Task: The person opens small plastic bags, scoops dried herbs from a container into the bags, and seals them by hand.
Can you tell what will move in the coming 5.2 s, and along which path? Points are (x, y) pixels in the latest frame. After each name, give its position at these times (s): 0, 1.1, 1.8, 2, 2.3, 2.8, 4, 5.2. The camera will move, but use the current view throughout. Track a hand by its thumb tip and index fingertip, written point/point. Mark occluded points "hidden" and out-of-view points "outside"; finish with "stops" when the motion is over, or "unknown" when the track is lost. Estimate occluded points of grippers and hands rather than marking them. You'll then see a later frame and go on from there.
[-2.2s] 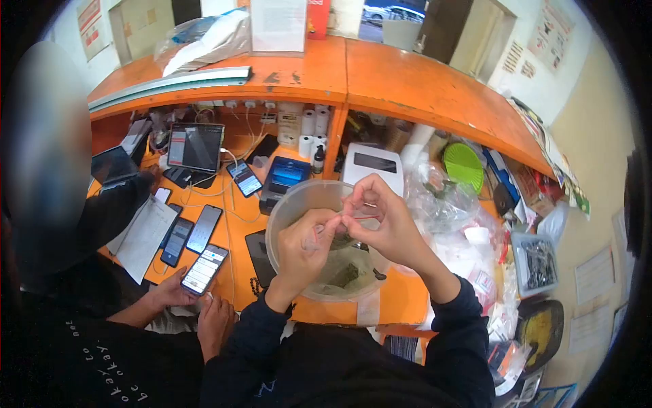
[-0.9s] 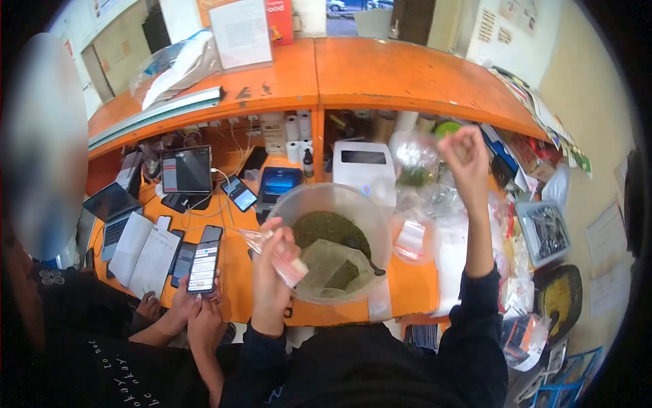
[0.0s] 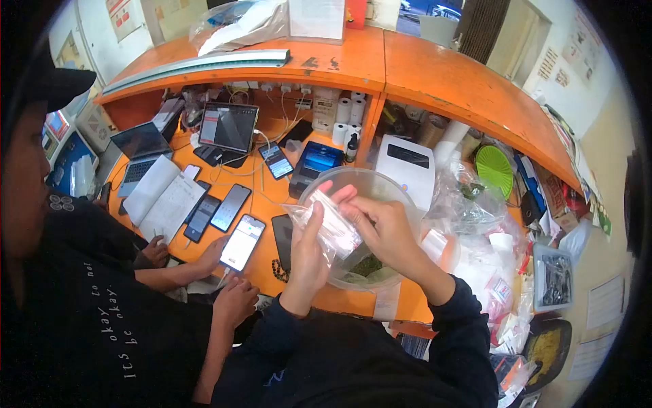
black long-handled spoon: (402, 260) (402, 260) (402, 260) (402, 260) (402, 260) (374, 223) (395, 256) (389, 260)
bunch of empty zip bags: (326, 224) (330, 256) (352, 271) (345, 291) (262, 277) (234, 270) (228, 280) (261, 269)
small clear zip bag: hidden (363, 228) (371, 221) (373, 251) (311, 242) (261, 245) (252, 260) (310, 247)
left hand: (315, 202)/(329, 183) (363, 248)/(360, 258) (367, 241)/(366, 230) (378, 254)/(366, 225) (334, 264)/(270, 215) (276, 265)/(242, 226) (268, 272)/(235, 242) (314, 267)/(273, 219)
right hand: (346, 211)/(347, 212) (368, 267)/(372, 253) (384, 216)/(384, 182) (367, 238)/(362, 201) (377, 206)/(386, 204) (395, 229)/(390, 219) (362, 265)/(361, 260) (399, 264)/(394, 261)

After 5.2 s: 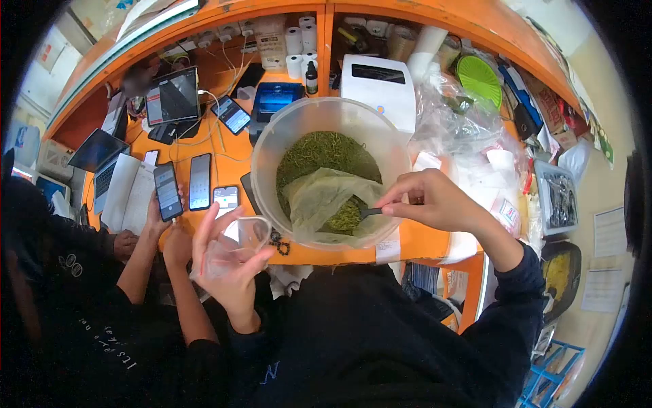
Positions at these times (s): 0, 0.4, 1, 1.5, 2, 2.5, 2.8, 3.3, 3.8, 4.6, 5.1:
black long-handled spoon: (375, 211) (395, 167) (359, 140) (374, 177) (384, 206) stops
bunch of empty zip bags: (212, 267) (269, 187) (287, 151) (299, 159) (269, 191) (284, 199) (259, 180) (267, 185) (229, 206) (264, 264) (272, 288)
small clear zip bag: (244, 240) (285, 185) (286, 157) (294, 166) (274, 204) (336, 196) (462, 84) (472, 107) hidden hidden hidden
small clear zip bag: hidden hidden hidden hidden hidden hidden hidden hidden (270, 135) (258, 217) (267, 208)
left hand: (278, 244)/(209, 200) (326, 198)/(272, 124) (344, 161)/(287, 99) (351, 164)/(298, 104) (298, 164)/(304, 156) (310, 167)/(316, 161) (254, 150)/(250, 130) (257, 155)/(263, 129) (225, 179)/(237, 172) (305, 235)/(294, 244) (268, 230)/(257, 237)
right hand: (389, 213)/(382, 209) (415, 170)/(410, 171) (387, 151)/(377, 140) (328, 165)/(326, 147) (320, 162)/(315, 138) (385, 158)/(406, 131) (494, 77)/(504, 73) (292, 177)/(293, 160) (294, 127)/(296, 122) (306, 250)/(304, 234) (297, 182)/(257, 122)

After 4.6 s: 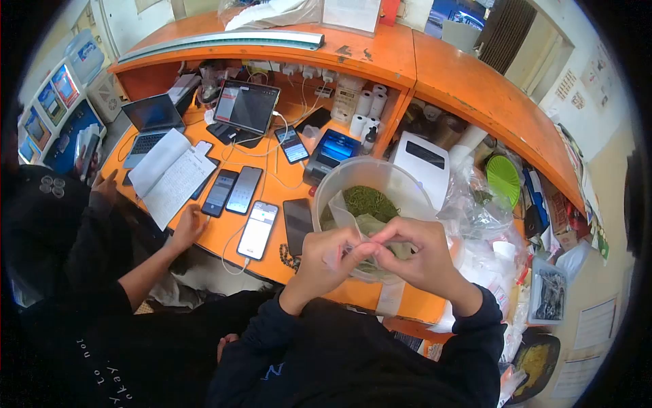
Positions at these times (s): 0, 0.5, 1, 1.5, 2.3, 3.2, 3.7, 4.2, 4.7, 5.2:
black long-handled spoon: (415, 251) (415, 251) (415, 251) (426, 206) (418, 257) (391, 262) (399, 269) (442, 229) (423, 198) (425, 204)
bunch of empty zip bags: (332, 259) (342, 273) (321, 256) (309, 257) (293, 250) (302, 242) (307, 237) (349, 210) (365, 190) (364, 188)
small clear zip bag: (344, 222) (370, 218) (369, 232) (339, 229) (319, 226) (346, 218) (363, 229) (399, 207) (399, 193) (401, 183)
left hand: (373, 245)/(360, 251) (352, 232)/(353, 231) (365, 243)/(333, 202) (309, 245)/(300, 195) (300, 240)/(273, 197) (331, 240)/(290, 190) (351, 238)/(320, 194) (386, 231)/(376, 192) (402, 207)/(391, 182) (402, 202)/(386, 162)
right hand: (372, 255)/(376, 242) (386, 206)/(389, 161) (413, 170)/(411, 171) (433, 212)/(429, 206) (390, 264)/(392, 260) (413, 260)/(411, 259) (423, 268)/(420, 265) (467, 235)/(464, 232) (445, 205)/(447, 198) (422, 202)/(429, 183)

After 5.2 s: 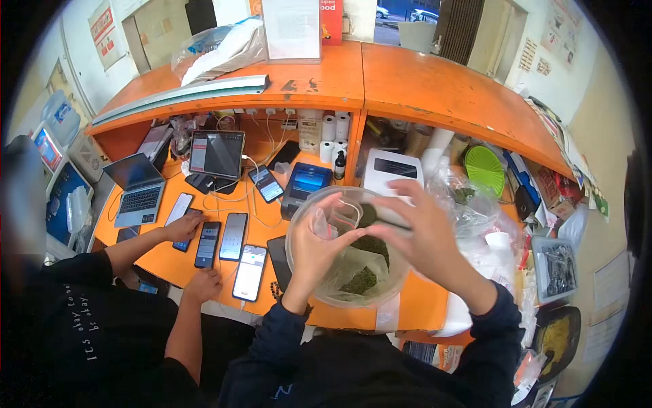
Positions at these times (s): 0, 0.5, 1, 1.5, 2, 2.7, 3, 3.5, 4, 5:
black long-handled spoon: (392, 224) (391, 270) stops
bunch of empty zip bags: (322, 224) (301, 239) (315, 254) (331, 243) (309, 239) (317, 259) (300, 266) (292, 268) (282, 274) (314, 311)
small clear zip bag: (343, 220) (342, 249) (387, 251) (473, 183) (465, 198) hidden hidden hidden hidden hidden
small clear zip bag: hidden hidden hidden hidden hidden hidden (315, 193) (306, 244) (316, 230) (321, 259)
left hand: (362, 231)/(339, 195) (333, 228)/(330, 216) (342, 232)/(342, 229) (325, 213)/(329, 202) (309, 217)/(305, 200) (333, 252)/(332, 221) (307, 247)/(316, 254) (314, 251)/(317, 251) (309, 250)/(316, 254) (327, 278)/(326, 259)
right hand: (376, 230)/(380, 210) (358, 229)/(356, 219) (395, 233)/(408, 215) (489, 163)/(496, 161) (325, 243)/(330, 238) (311, 236)/(320, 232) (323, 153)/(338, 156) (305, 263)/(297, 230) (324, 271)/(322, 245) (330, 253)/(318, 220)

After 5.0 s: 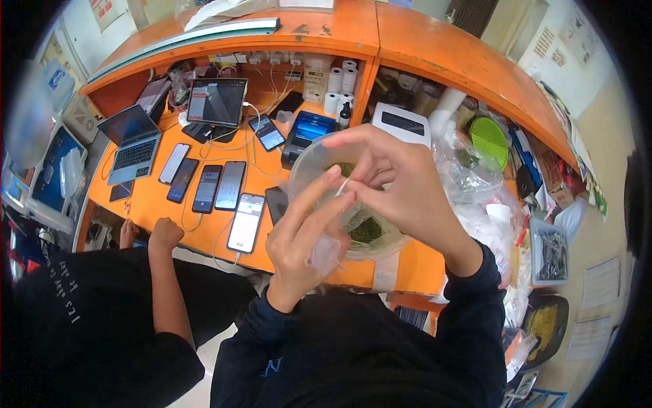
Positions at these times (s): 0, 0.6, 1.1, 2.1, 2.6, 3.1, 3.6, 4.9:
black long-handled spoon: (400, 223) (400, 223) (405, 232) (385, 230) (421, 202) (399, 154) (397, 156) hidden
bunch of empty zip bags: (325, 253) (244, 241) (251, 244) (253, 227) (308, 186) (332, 153) (331, 153) (351, 194)
small clear zip bag: (336, 192) (273, 209) (263, 214) (286, 198) (339, 177) (346, 156) (350, 150) (424, 184)
left hand: (340, 217)/(344, 191) (286, 241)/(230, 186) (249, 244)/(235, 192) (295, 229)/(242, 191) (351, 208)/(331, 164) (369, 171)/(353, 147) (370, 171)/(350, 134) (382, 174)/(375, 175)
right hand: (347, 186)/(336, 146) (377, 207)/(384, 209) (432, 239)/(431, 233) (394, 224)/(391, 224) (438, 197)/(431, 198) (408, 153)/(409, 147) (401, 161)/(402, 145) (438, 171)/(446, 155)

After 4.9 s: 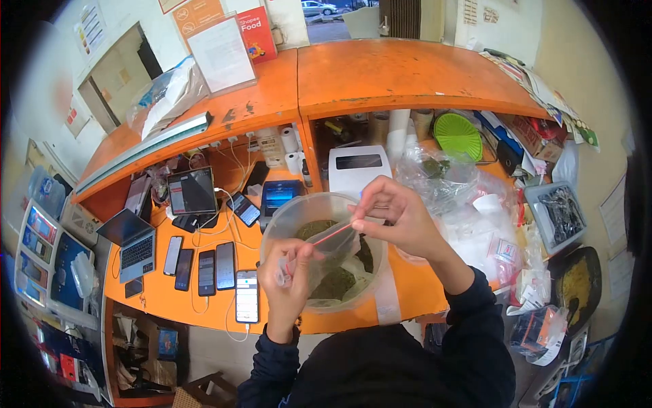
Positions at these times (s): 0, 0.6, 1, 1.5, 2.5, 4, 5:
black long-handled spoon: hidden (356, 239) (356, 239) (356, 239) (356, 239) (345, 244) (367, 266)
bunch of empty zip bags: (285, 270) (285, 253) (272, 298) (275, 381) (264, 367) (232, 341) (324, 359)
small clear zip bag: (332, 251) (412, 181) hidden hidden hidden hidden hidden
small clear zip bag: hidden hidden (263, 229) (279, 374) (258, 348) (245, 334) (342, 362)
left hand: (308, 245)/(304, 247) (307, 249)/(295, 241) (271, 275)/(266, 262) (336, 370)/(339, 375) (267, 355)/(264, 354) (249, 353)/(241, 310) (331, 386)/(357, 351)
right hand: (360, 223)/(363, 205) (338, 216)/(339, 202) (280, 223)/(284, 219) (269, 369)/(272, 367) (277, 360)/(262, 350) (352, 235)/(354, 226) (346, 285)/(344, 280)

